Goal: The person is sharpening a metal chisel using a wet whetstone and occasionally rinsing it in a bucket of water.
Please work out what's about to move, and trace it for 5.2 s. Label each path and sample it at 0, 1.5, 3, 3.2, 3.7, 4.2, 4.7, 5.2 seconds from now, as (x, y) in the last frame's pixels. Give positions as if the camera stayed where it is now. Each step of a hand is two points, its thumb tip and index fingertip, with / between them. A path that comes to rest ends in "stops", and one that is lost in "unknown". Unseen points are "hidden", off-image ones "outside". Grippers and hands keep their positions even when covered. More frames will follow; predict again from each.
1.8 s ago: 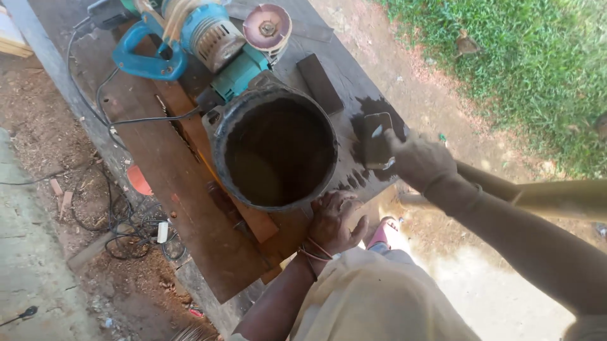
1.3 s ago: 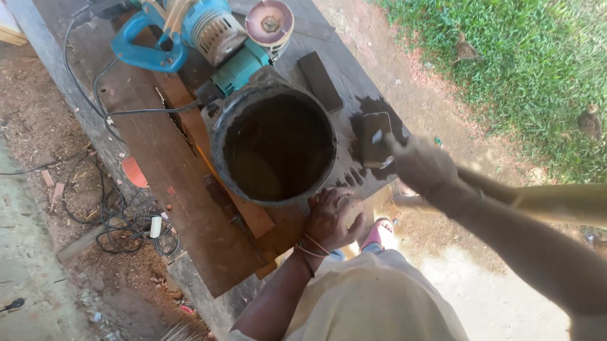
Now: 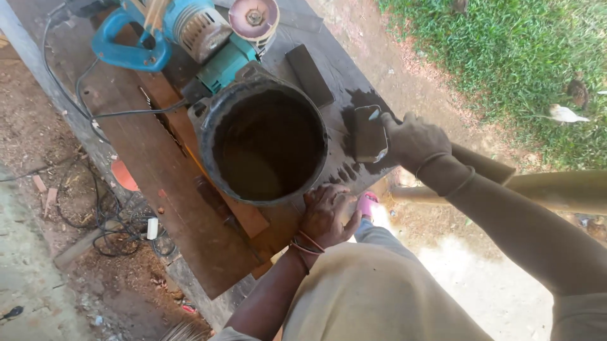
metal chisel with wooden handle: (453, 152) (459, 178) (450, 150) (460, 171) (456, 163) (456, 159) (398, 120) (375, 113)
right hand: (378, 153)/(388, 116) (401, 156)/(384, 138) (391, 136)/(382, 114) (398, 152)/(383, 134) (394, 149)/(384, 129) (397, 143)/(384, 122) (393, 122)/(388, 105) (381, 132)/(378, 111)

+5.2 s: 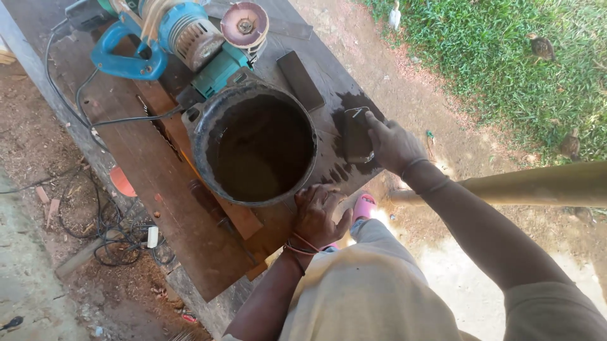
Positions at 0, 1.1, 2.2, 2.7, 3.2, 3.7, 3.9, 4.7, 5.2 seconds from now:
metal chisel with wooden handle: (364, 117) (368, 138) (370, 153) (365, 120) (366, 155) (362, 121) (367, 142) (367, 121) (366, 161)
right hand: (371, 136)/(368, 116) (376, 159)/(373, 136) (376, 162)/(373, 139) (373, 138)/(372, 119) (373, 162)/(370, 138) (368, 140)/(369, 119) (373, 152)/(370, 130) (373, 143)/(372, 123) (374, 171)/(370, 147)

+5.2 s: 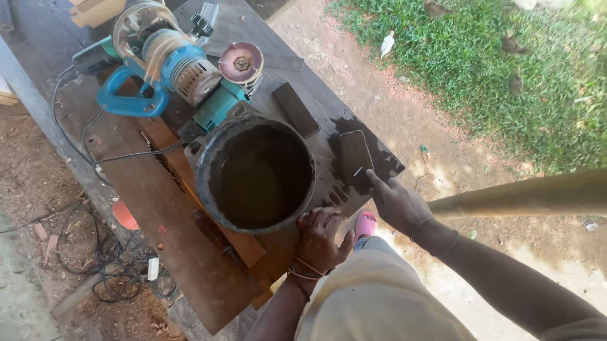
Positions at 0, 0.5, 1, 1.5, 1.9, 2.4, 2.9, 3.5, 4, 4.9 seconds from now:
metal chisel with wooden handle: (363, 176) (358, 140) (364, 173) (358, 139) (369, 132) (410, 177) (422, 196) (410, 182) (424, 206) (414, 185)
right hand: (371, 185)/(367, 163) (366, 158)/(365, 140) (371, 182)/(368, 160) (365, 155)/(364, 136) (361, 136)/(364, 115) (372, 151)/(366, 137) (372, 170)/(370, 150) (368, 160)/(365, 149) (373, 177)/(370, 162) (370, 161)/(367, 147)

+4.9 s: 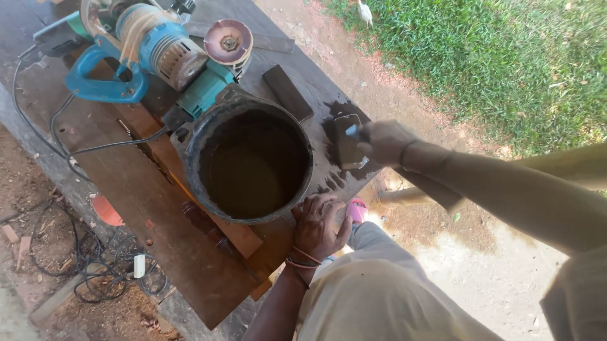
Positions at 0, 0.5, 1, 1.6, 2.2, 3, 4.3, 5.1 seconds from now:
metal chisel with wooden handle: (406, 173) (412, 185) (407, 177) (401, 168) (407, 174) (366, 123) (356, 154) (402, 164)
right hand: (362, 150)/(359, 137) (362, 156)/(360, 145) (361, 156)/(360, 147) (360, 148)/(361, 138) (360, 150)/(360, 141) (369, 128)/(362, 113) (364, 168)/(357, 147) (361, 140)/(353, 127)

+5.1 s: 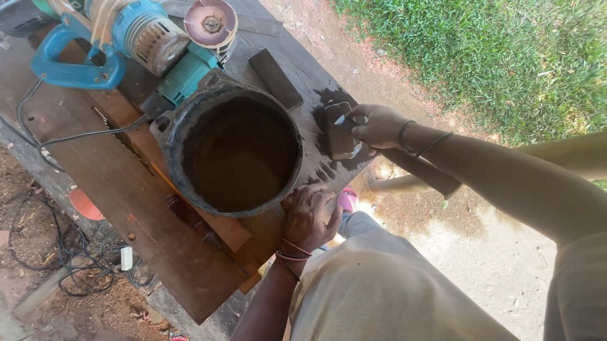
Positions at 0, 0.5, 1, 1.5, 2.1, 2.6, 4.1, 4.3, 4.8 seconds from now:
metal chisel with wooden handle: (396, 157) (407, 178) (397, 167) (411, 185) (399, 161) (353, 136) (337, 248) stops
left hand: (339, 207)/(331, 195) (339, 208)/(331, 195) (338, 208)/(330, 197) (339, 205)/(332, 193) (339, 207)/(331, 195) (340, 209)/(333, 196) (295, 253)/(302, 221) stops
right hand: (356, 132)/(347, 118) (358, 153)/(349, 140) (354, 142)/(348, 129) (361, 159)/(351, 149) (373, 132)/(368, 112) (364, 146)/(354, 130) (326, 259)/(335, 231) (325, 262)/(332, 233) (324, 263)/(332, 233)

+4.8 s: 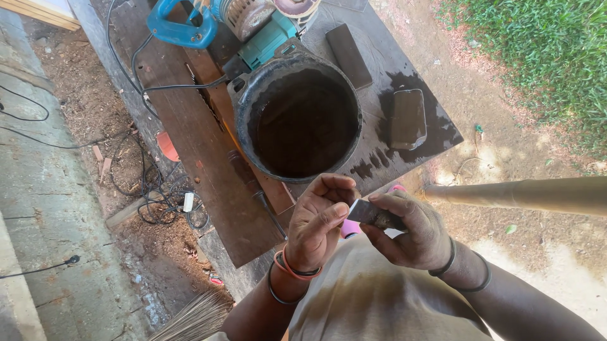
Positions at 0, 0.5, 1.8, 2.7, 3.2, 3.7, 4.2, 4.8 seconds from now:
metal chisel with wooden handle: (377, 215) (374, 218) (409, 209) (403, 217) (399, 214) (393, 214) (387, 213) (383, 216)
left hand: (341, 208)/(349, 183) (340, 207)/(349, 184) (426, 230)/(425, 192) (448, 238)/(451, 201) (444, 235)/(445, 199) (436, 233)/(439, 199) (434, 231)/(433, 198) (431, 230)/(426, 198)
right hand: (364, 228)/(378, 198) (364, 231)/(374, 200) (417, 233)/(430, 198) (486, 231)/(457, 205) (483, 225)/(455, 203) (468, 212)/(448, 203) (457, 204)/(442, 205) (455, 205)/(436, 202)

